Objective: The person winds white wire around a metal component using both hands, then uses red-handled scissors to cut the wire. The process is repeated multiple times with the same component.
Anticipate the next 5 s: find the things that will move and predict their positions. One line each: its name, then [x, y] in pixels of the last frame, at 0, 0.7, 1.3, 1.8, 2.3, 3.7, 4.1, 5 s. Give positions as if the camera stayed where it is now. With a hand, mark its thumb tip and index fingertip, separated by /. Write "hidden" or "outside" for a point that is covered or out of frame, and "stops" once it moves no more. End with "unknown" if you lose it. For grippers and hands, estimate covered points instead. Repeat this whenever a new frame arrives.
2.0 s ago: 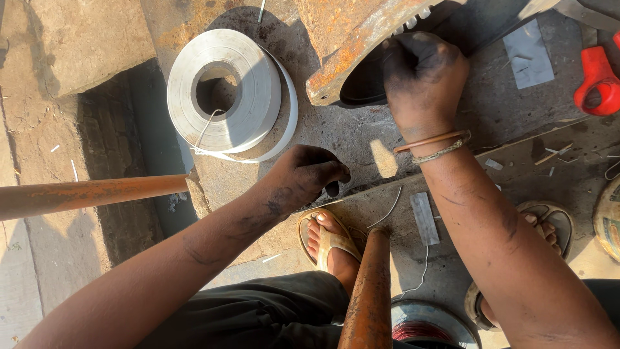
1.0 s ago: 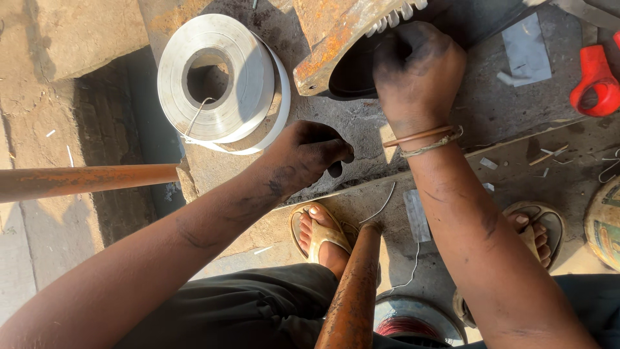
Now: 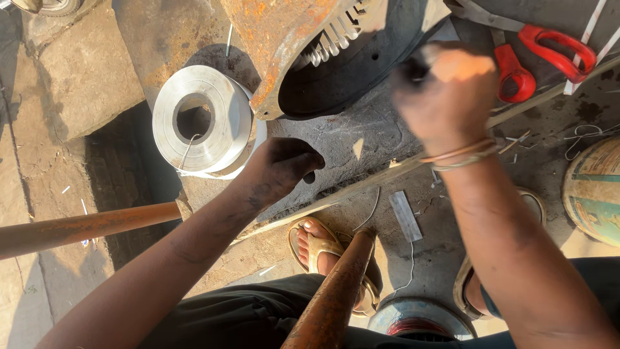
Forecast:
white insulation paper piece: [446, 33] [391, 162] [369, 211] [377, 204] [364, 192] [349, 185] [339, 45] hidden
left hand: [316, 161]/[320, 169] [337, 213]/[336, 164] [350, 246]/[335, 219] [353, 221]/[356, 204] [362, 205]/[361, 183] [353, 190]/[356, 166] [322, 162]/[318, 126] [335, 184]/[338, 165]
right hand: [408, 60]/[419, 69] [443, 178]/[435, 165] [421, 246]/[413, 218] [402, 238]/[398, 191] [394, 221]/[393, 191] [393, 216]/[393, 196] [366, 63]/[369, 59] [365, 56]/[369, 58]

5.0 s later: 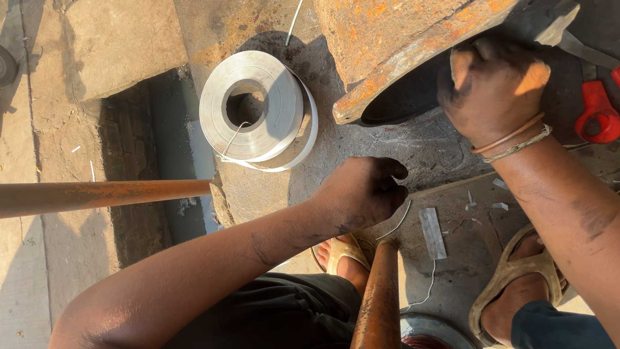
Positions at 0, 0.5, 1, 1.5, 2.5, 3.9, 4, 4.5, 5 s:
white insulation paper piece: hidden hidden hidden [460, 56] [463, 77] [498, 101] [499, 98] [510, 103] [515, 106]
left hand: [403, 197]/[404, 177] [403, 198]/[405, 181] [406, 197]/[409, 186] [405, 197]/[408, 187] [407, 195]/[406, 188] [470, 93]/[473, 78] [463, 91]/[467, 80] [478, 108]/[490, 72] [508, 122]/[510, 92]
right hand: [457, 71]/[464, 74] [441, 84]/[451, 65] [436, 67]/[447, 53] [441, 109]/[486, 50] [480, 52]/[477, 64] [483, 130]/[495, 75] [488, 127]/[500, 87] [516, 117]/[521, 95] [524, 126]/[527, 105]

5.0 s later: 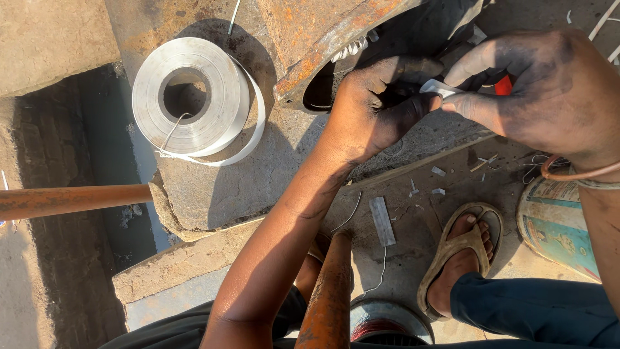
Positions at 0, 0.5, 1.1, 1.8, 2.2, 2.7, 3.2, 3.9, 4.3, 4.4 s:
white insulation paper piece: [441, 89] [448, 82] [444, 76] [390, 56] [385, 49] [384, 51] [381, 51] hidden hidden hidden
left hand: [436, 104]/[436, 76] [441, 91]/[437, 64] [436, 83]/[428, 55] [378, 134]/[378, 114] stops
right hand: [448, 107]/[450, 88] [452, 102]/[459, 80] [446, 84]/[455, 70] [395, 61]/[400, 58] [389, 52]/[398, 64] [383, 59]/[392, 53] [384, 54]/[394, 51] [379, 46]/[388, 43] [387, 41]/[398, 44] [391, 38]/[399, 42]

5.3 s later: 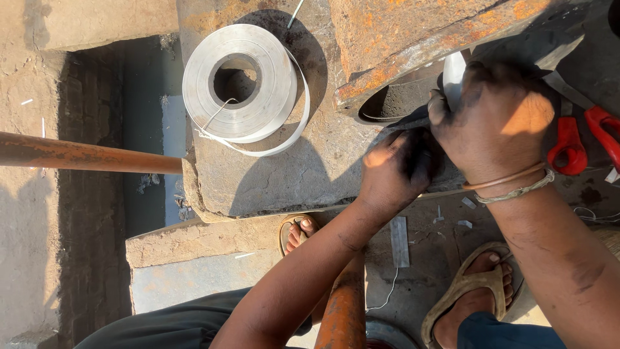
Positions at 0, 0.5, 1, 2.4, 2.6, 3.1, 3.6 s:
white insulation paper piece: [453, 78] [453, 63] [466, 72] [456, 54] [461, 55] [459, 46] [458, 49]
right hand: [436, 94]/[471, 93] [434, 69]/[465, 67] [461, 92]/[490, 61] [477, 68]/[464, 48] [472, 52]/[462, 52] [468, 54]/[459, 54] [475, 67]/[466, 67]

